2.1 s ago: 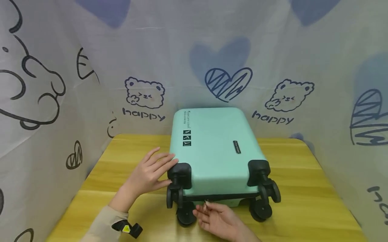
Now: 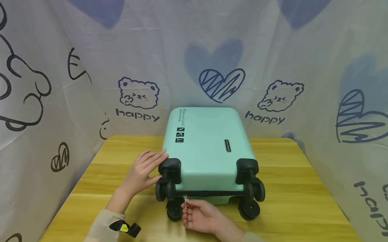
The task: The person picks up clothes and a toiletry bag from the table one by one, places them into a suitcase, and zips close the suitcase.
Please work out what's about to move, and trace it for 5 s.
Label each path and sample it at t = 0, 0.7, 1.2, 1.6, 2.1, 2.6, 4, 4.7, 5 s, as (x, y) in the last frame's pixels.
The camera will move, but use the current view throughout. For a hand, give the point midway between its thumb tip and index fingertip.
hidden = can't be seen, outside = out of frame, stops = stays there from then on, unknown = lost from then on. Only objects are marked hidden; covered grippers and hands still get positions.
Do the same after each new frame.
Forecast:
metal zipper pull: (186, 200) (178, 198) (178, 197) (177, 196) (177, 196) (177, 196) (174, 196) (160, 197) hidden
left hand: (166, 162) (165, 161) (162, 161) (153, 169) (162, 199) (178, 196) (172, 195) (160, 195) (156, 191)
right hand: (184, 198) (177, 196) (178, 199) (186, 208) (198, 199) (223, 175) (218, 167) stops

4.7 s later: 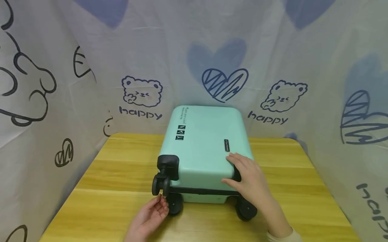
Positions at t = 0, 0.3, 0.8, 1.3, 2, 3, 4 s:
metal zipper pull: (161, 195) hidden hidden hidden hidden hidden (149, 175)
left hand: (162, 193) (158, 189) (154, 185) (152, 183) (154, 183) (153, 185) (150, 173)
right hand: (221, 167) (222, 167) (219, 167) (194, 162) (161, 168) stops

